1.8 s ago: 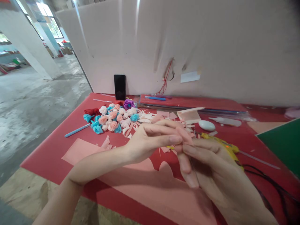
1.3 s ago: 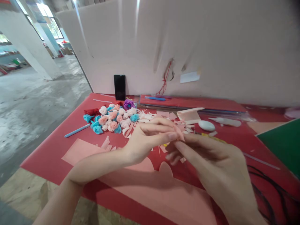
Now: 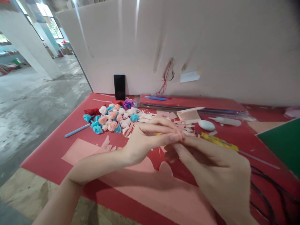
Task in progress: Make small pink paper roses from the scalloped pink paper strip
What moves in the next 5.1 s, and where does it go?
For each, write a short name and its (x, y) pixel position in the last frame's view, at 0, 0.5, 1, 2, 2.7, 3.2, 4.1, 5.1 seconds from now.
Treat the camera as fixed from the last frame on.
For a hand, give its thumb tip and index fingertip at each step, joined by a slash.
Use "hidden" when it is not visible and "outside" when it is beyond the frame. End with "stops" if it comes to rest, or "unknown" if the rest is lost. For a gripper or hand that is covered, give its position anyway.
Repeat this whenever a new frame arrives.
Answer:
small pink paper rosebud: (181, 136) (180, 136) (181, 137) (180, 137) (180, 135) (176, 134) stops
left hand: (181, 137)/(184, 138) (183, 138)/(189, 142) (182, 136)/(184, 139) (180, 134)/(182, 137) (180, 135)/(183, 134) (178, 133)/(179, 131) (125, 158)/(131, 157) (127, 152)/(127, 156)
right hand: (171, 142)/(168, 148) (170, 142)/(172, 162) (171, 142)/(170, 149) (172, 142)/(166, 154) (176, 136)/(171, 142) (177, 137)/(171, 142) (179, 138)/(172, 140) (181, 137)/(172, 140)

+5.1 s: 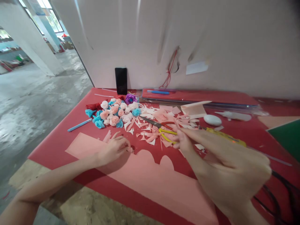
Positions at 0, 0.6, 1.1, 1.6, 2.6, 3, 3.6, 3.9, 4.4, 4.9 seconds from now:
small pink paper rosebud: (178, 127) (180, 124) (194, 127) (198, 126) (180, 126) (186, 126) (188, 128) (186, 128) (183, 127) (184, 127)
pink paper petal: (130, 150) (153, 131) (185, 125) (189, 127) (179, 123) (182, 120) (190, 127) (188, 128) (186, 126) (186, 126)
left hand: (129, 146)/(128, 150) (151, 125)/(148, 127) (181, 121)/(175, 121) (184, 125)/(178, 130) (179, 122)/(180, 120) (179, 121)/(182, 117) (187, 129)/(195, 121) (186, 130)/(190, 130) (185, 127)/(188, 127) (182, 126)/(183, 129)
right hand: (185, 130)/(175, 134) (179, 130)/(175, 131) (187, 135)/(183, 139) (193, 133)/(190, 146) (177, 135)/(174, 142) (181, 136)/(177, 139) (179, 135)/(173, 143) (178, 137)/(172, 141) (174, 135)/(166, 144) (172, 135)/(165, 135)

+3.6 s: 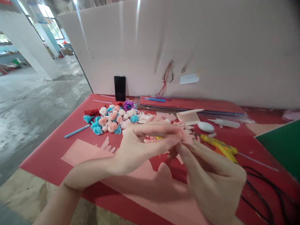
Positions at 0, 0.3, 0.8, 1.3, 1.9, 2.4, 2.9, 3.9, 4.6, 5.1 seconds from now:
small pink paper rosebud: (183, 137) (182, 138) (179, 136) (180, 136) (180, 137) (182, 138) (184, 139) (177, 135) (178, 136) (181, 138)
pink paper petal: (186, 136) (184, 137) (182, 136) (182, 135) (182, 136) (183, 136) (185, 138) (178, 133) (180, 135) (182, 138)
left hand: (183, 138)/(189, 131) (181, 139)/(185, 139) (180, 137)/(183, 136) (178, 136)/(179, 138) (178, 136)/(176, 140) (178, 137)/(172, 136) (181, 140)/(193, 142) (177, 134)/(187, 139) (182, 138)/(185, 145) (182, 139)/(185, 153)
right hand: (176, 144)/(171, 152) (175, 145)/(170, 149) (171, 143)/(164, 152) (169, 143)/(163, 144) (170, 143)/(164, 142) (170, 145)/(167, 142) (170, 145)/(174, 137) (168, 144)/(165, 144) (171, 146)/(167, 148) (170, 147)/(166, 146)

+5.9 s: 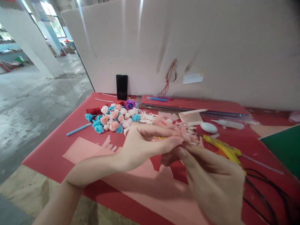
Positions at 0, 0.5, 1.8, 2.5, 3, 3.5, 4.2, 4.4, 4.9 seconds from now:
small pink paper rosebud: (185, 137) (184, 137) (186, 139) (187, 143) (184, 138) (187, 143) (183, 149) stops
pink paper petal: (186, 136) (185, 136) (186, 137) (187, 142) (184, 138) (188, 143) (183, 149) stops
left hand: (183, 138)/(190, 148) (180, 136)/(187, 144) (176, 125)/(194, 133) (189, 144)/(188, 146) (186, 140)/(181, 144) (189, 144)/(181, 139) (180, 137)/(179, 146) (182, 137)/(176, 146) (184, 139)/(177, 145)
right hand: (171, 148)/(166, 147) (173, 148)/(166, 145) (177, 145)/(179, 163) (177, 148)/(179, 164) (177, 147)/(174, 149) (180, 147)/(174, 162) (182, 153)/(178, 163) (181, 154)/(178, 161) (182, 154)/(178, 159)

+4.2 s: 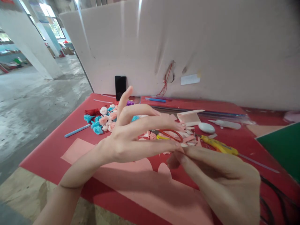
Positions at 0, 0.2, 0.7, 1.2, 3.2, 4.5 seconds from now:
small pink paper rosebud: (180, 149) (179, 148) (179, 150) (181, 151) (180, 148) (172, 150)
pink paper petal: (180, 149) (179, 148) (179, 150) (181, 151) (180, 148) (172, 150)
left hand: (176, 137)/(175, 146) (178, 138)/(173, 146) (180, 139)/(174, 146) (180, 145)/(176, 148) (168, 133)/(161, 143) (171, 147)/(164, 150)
right hand: (179, 153)/(175, 163) (178, 154)/(175, 162) (180, 154)/(175, 159) (179, 156)/(176, 162) (174, 154)/(175, 148) (180, 151)/(170, 155)

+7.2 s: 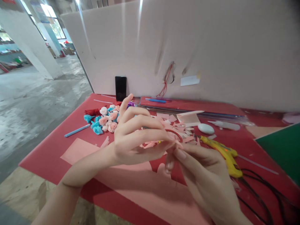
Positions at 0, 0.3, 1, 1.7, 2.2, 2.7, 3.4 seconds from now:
small pink paper rosebud: (178, 146) (181, 146) (179, 151) (172, 154) (171, 153) (172, 151) (175, 148)
pink paper petal: (179, 145) (182, 146) (180, 151) (172, 154) (171, 153) (172, 151) (175, 148)
left hand: (173, 138)/(168, 145) (167, 141)/(167, 151) (187, 160)/(180, 146) (180, 159)/(171, 159) (174, 156)/(168, 155) (179, 156)/(170, 154) (179, 158)/(172, 155)
right hand: (171, 148)/(168, 155) (176, 149)/(171, 157) (185, 149)/(179, 159) (176, 156)/(174, 166) (177, 157)/(171, 167) (180, 161)/(165, 162) (178, 155)/(176, 179)

